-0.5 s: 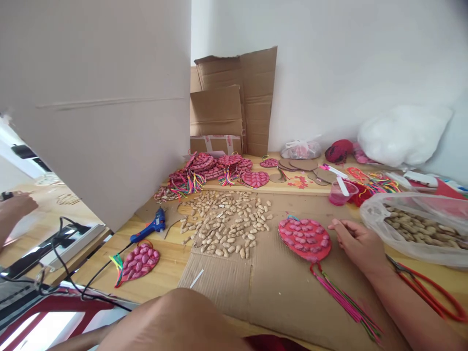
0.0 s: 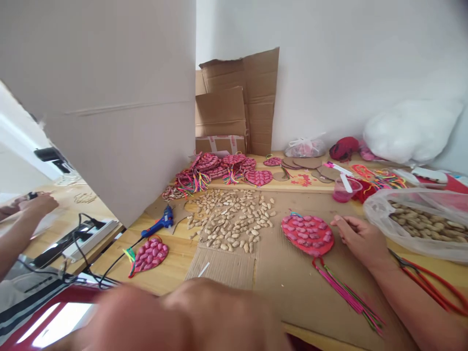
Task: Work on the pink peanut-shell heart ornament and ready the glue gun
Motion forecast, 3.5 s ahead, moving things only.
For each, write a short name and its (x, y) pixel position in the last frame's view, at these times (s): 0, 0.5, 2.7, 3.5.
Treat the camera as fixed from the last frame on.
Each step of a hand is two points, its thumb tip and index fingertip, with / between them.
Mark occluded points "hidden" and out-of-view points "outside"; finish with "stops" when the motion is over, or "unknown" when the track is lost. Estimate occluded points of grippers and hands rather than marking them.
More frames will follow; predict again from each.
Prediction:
pink peanut-shell heart with orange loop: (307, 233) (307, 233) (306, 239) (312, 243)
pink peanut-shell heart with blue loop and tassel: (310, 243) (310, 243) (308, 249) (314, 253)
right hand: (334, 215)/(335, 224) (335, 216)/(335, 217) (331, 256)/(320, 218) (331, 248)/(317, 221)

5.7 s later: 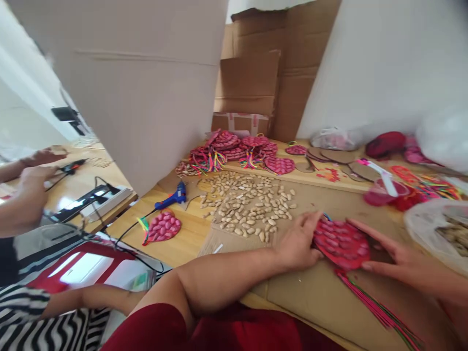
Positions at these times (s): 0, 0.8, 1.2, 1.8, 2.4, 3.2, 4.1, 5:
pink peanut-shell heart with orange loop: (341, 241) (340, 242) (344, 247) (348, 261) (357, 275) (350, 267) (332, 254) (332, 254)
pink peanut-shell heart with blue loop and tassel: (344, 253) (340, 253) (345, 259) (353, 275) (361, 290) (353, 280) (333, 266) (333, 265)
left hand: (325, 255)/(322, 209) (328, 253)/(326, 212) (329, 259)/(332, 217) (337, 285)/(342, 224) (339, 294)/(356, 262) (325, 278)/(343, 256) (313, 271)/(334, 234) (317, 277)/(334, 235)

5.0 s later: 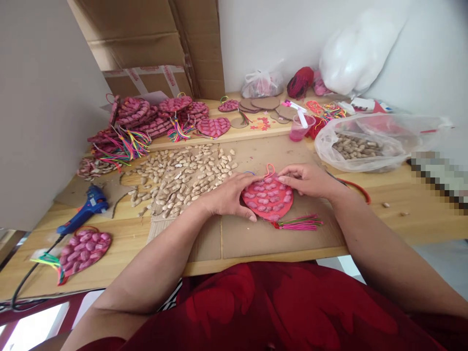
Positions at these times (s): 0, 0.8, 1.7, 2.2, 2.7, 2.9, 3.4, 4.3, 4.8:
left hand: (257, 221)/(266, 180) (259, 193)/(261, 184) (262, 220)/(267, 219) (270, 227)/(267, 230) (255, 230)/(262, 230) (282, 226)/(285, 221) (283, 226)/(279, 225) (256, 205)/(257, 203) (264, 196)/(259, 199)
right hand: (278, 179)/(277, 181) (280, 169)/(281, 176) (269, 189)/(267, 187) stops

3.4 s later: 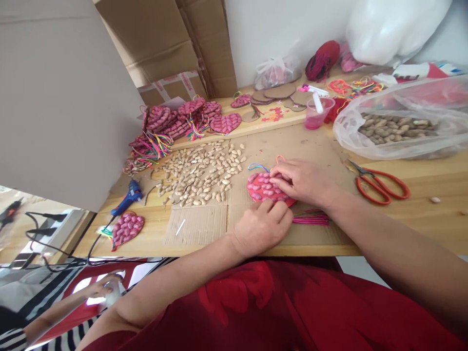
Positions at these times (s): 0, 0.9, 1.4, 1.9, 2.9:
left hand: (286, 217)/(283, 216) (255, 194)/(258, 193) (267, 188)/(263, 190) (263, 186)/(260, 188) (243, 204)/(237, 206)

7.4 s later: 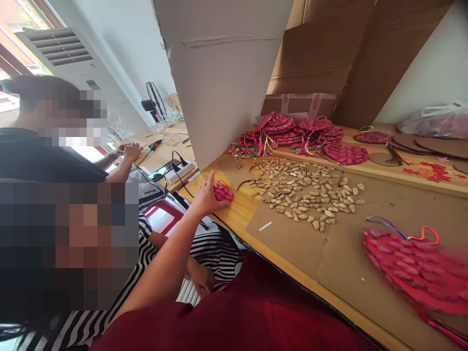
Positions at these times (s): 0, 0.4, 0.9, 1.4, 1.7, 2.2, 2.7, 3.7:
pink peanut-shell heart with orange loop: (417, 268) (417, 268) (417, 268) (417, 268) (417, 268) (419, 257) (435, 242) (447, 225)
pink peanut-shell heart with blue loop and tassel: (422, 285) (422, 285) (422, 285) (422, 285) (422, 285) (414, 270) (424, 257) (387, 262)
small pink ornament with green-yellow tassel: (222, 193) (228, 183) (234, 172) (244, 173) stops

